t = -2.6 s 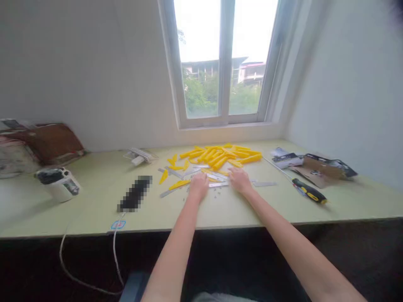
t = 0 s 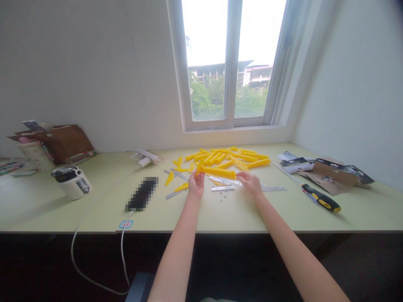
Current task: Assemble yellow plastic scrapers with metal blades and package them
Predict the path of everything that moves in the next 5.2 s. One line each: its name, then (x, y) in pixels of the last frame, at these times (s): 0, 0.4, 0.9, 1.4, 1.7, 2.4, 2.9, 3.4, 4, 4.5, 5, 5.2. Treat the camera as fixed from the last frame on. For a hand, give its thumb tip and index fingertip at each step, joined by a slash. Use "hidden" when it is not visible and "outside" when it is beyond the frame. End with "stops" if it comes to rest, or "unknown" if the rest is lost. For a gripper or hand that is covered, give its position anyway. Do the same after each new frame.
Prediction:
yellow plastic scraper handle: (217, 172) (221, 184) (218, 187) (234, 222) (250, 220) (242, 215) (249, 237) (249, 273) (233, 230) (231, 203) (235, 212) (236, 213)
metal scraper blade: (223, 188) (224, 181) (226, 174) (233, 165) (233, 166) (231, 169) (228, 178) (234, 181) (239, 175) (232, 171) (226, 178) (226, 180)
left hand: (195, 168)/(198, 168) (202, 169)/(205, 170) (204, 170)/(207, 170) (225, 185)/(230, 189) (231, 187)/(239, 193) (226, 183)/(230, 182) (222, 180)/(228, 184) (259, 290)/(245, 247) (236, 209)/(233, 206) (237, 187)/(233, 177) (231, 183)/(235, 178) (224, 179)/(231, 180)
right hand: (239, 177)/(236, 176) (231, 189)/(229, 188) (234, 175)/(232, 180) (244, 168)/(241, 171) (243, 169)/(242, 171) (241, 170)/(240, 172) (237, 175)/(236, 177) (245, 178)/(244, 179) (248, 178)/(249, 177) (239, 172)/(237, 172) (236, 180)/(233, 178) (236, 182)/(234, 179)

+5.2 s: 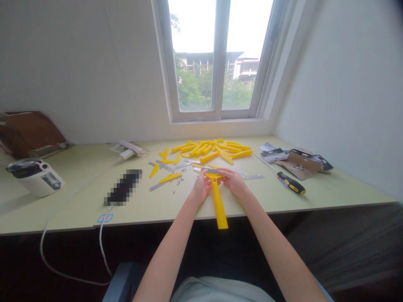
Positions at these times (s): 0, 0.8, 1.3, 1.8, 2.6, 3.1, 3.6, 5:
yellow plastic scraper handle: (218, 200) (218, 203) (221, 200) (224, 201) (226, 200) (226, 201) (223, 200) (223, 197)
metal scraper blade: (210, 170) (211, 172) (212, 170) (213, 170) (213, 170) (213, 171) (212, 170) (219, 159)
left hand: (208, 169)/(215, 170) (204, 170)/(205, 168) (203, 167)/(205, 166) (207, 169)/(208, 168) (207, 171)/(209, 169) (208, 171)/(211, 170) (206, 169)/(208, 168) (215, 172)/(216, 170)
right hand: (219, 172)/(217, 169) (219, 172)/(216, 169) (220, 170)/(220, 169) (222, 169)/(221, 167) (222, 168)/(222, 166) (222, 169)/(222, 167) (221, 170)/(219, 170) (230, 163)/(228, 162)

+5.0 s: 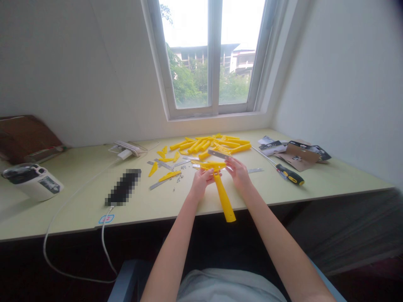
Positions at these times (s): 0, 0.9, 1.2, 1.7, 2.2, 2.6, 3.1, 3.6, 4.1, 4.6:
yellow plastic scraper handle: (222, 192) (221, 194) (220, 196) (221, 198) (220, 198) (224, 197) (227, 196) (228, 198) (226, 202) (222, 197)
metal scraper blade: (218, 154) (209, 166) (209, 168) (209, 169) (209, 169) (210, 169) (212, 168) (212, 169) (209, 173) (203, 172)
left hand: (213, 168)/(215, 165) (197, 165)/(208, 165) (199, 165)/(208, 165) (204, 168)/(209, 166) (204, 169)/(208, 167) (205, 169)/(209, 167) (207, 169)/(211, 167) (208, 170)/(211, 168) (203, 175)/(206, 173) (198, 174)/(201, 173)
right hand: (228, 158)/(226, 158) (220, 166)/(218, 165) (221, 165)/(218, 164) (218, 167)/(216, 167) (218, 167)/(217, 167) (219, 166)/(219, 169) (220, 165)/(219, 166) (218, 168)/(219, 169) (216, 166)/(212, 165) (218, 158)/(218, 156)

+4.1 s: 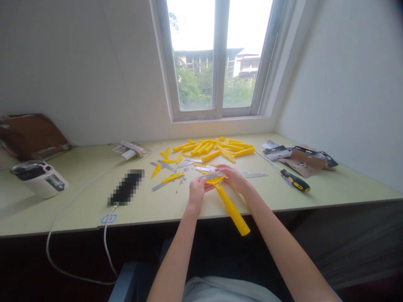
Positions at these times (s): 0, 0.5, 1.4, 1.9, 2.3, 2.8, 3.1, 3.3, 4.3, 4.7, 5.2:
yellow plastic clamp plate: (218, 166) (216, 166) (210, 170) (205, 174) (207, 174) (208, 175) (212, 173) (219, 168) (210, 177) stops
right hand: (220, 169)/(215, 168) (221, 161)/(221, 159) unknown

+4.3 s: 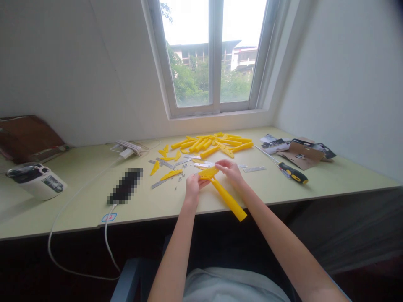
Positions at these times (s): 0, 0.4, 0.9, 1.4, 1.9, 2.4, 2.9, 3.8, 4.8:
yellow plastic scraper handle: (227, 197) (227, 197) (227, 198) (227, 199) (228, 199) (226, 201) (224, 198) (228, 192) (215, 208)
yellow plastic clamp plate: (208, 173) (206, 174) (207, 175) (208, 175) (209, 175) (208, 176) (208, 172) (213, 165) (211, 172)
left hand: (201, 174)/(205, 171) (201, 174)/(206, 171) (200, 172)/(206, 171) (201, 171)/(206, 171) (203, 173)/(206, 171) (203, 173)/(207, 171) (208, 172)/(212, 171) (213, 166)/(210, 163) (214, 174)/(216, 175)
right hand: (216, 165)/(216, 165) (212, 169)/(212, 169) (211, 171)/(209, 170) (210, 172)/(209, 170) (213, 168)/(210, 166) (213, 173)/(212, 168) (214, 168)/(214, 164) (219, 164)/(220, 160) (218, 174)/(216, 171)

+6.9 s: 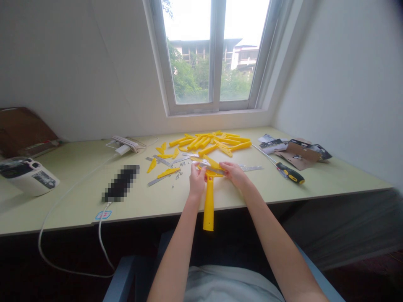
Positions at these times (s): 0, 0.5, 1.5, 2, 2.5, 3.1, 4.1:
yellow plastic scraper handle: (210, 200) (210, 201) (214, 202) (215, 202) (220, 205) (217, 195) (219, 186)
yellow plastic clamp plate: (214, 164) (226, 161) stops
left hand: (205, 167)/(202, 164) (203, 167)/(201, 164) (204, 167)/(207, 168) (203, 168)/(206, 168) (207, 169)/(208, 170) (203, 167)/(207, 170) (207, 166)/(211, 168)
right hand: (218, 164)/(217, 167) (231, 160)/(231, 161) (216, 168)/(214, 166) (215, 168)/(213, 170) (215, 170)/(216, 172) (214, 165)/(214, 171) (221, 167)/(224, 174)

